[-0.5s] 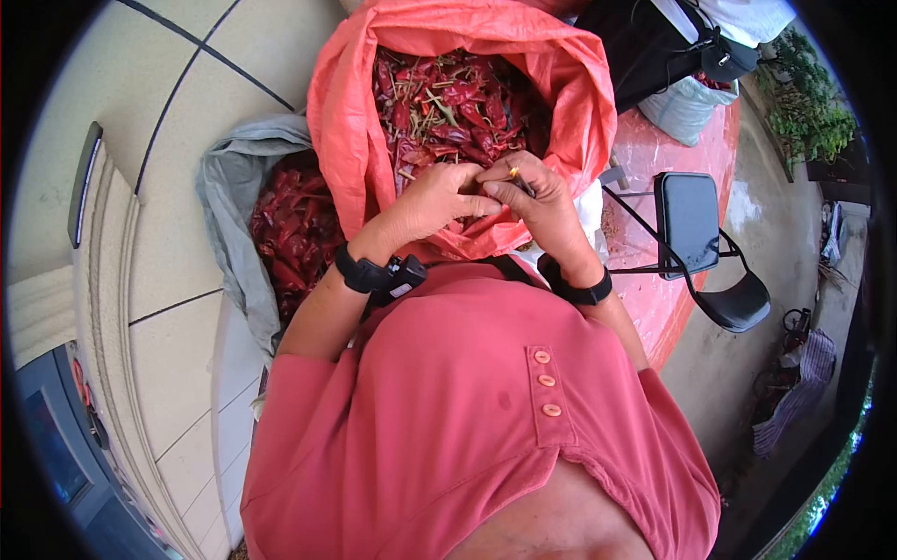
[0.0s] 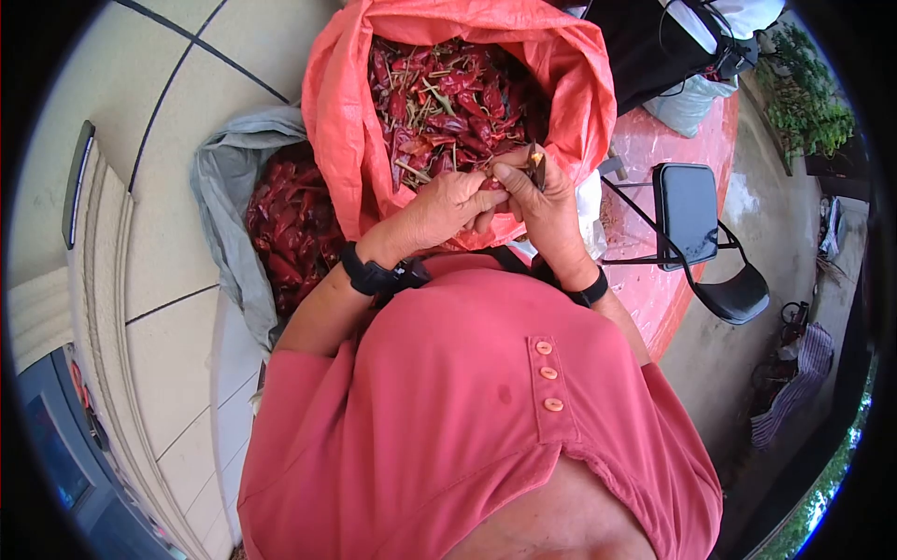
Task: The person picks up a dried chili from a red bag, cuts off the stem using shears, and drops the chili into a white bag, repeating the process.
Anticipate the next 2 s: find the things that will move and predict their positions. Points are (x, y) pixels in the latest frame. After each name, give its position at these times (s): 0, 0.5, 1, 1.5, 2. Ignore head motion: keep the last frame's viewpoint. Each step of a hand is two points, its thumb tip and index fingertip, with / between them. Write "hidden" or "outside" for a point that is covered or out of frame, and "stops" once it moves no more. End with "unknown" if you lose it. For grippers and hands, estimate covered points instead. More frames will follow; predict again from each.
small metal shears: (537, 167) (566, 158) (540, 173) (513, 190) (513, 191)
left hand: (503, 194)/(490, 207) (495, 211)/(489, 216) (475, 185)/(497, 175) (484, 192)/(491, 181) (494, 197)/(507, 197)
right hand: (502, 168)/(497, 171) (538, 157)/(528, 162) (559, 223)/(571, 224) (507, 208)/(516, 182) (499, 208)/(516, 186)

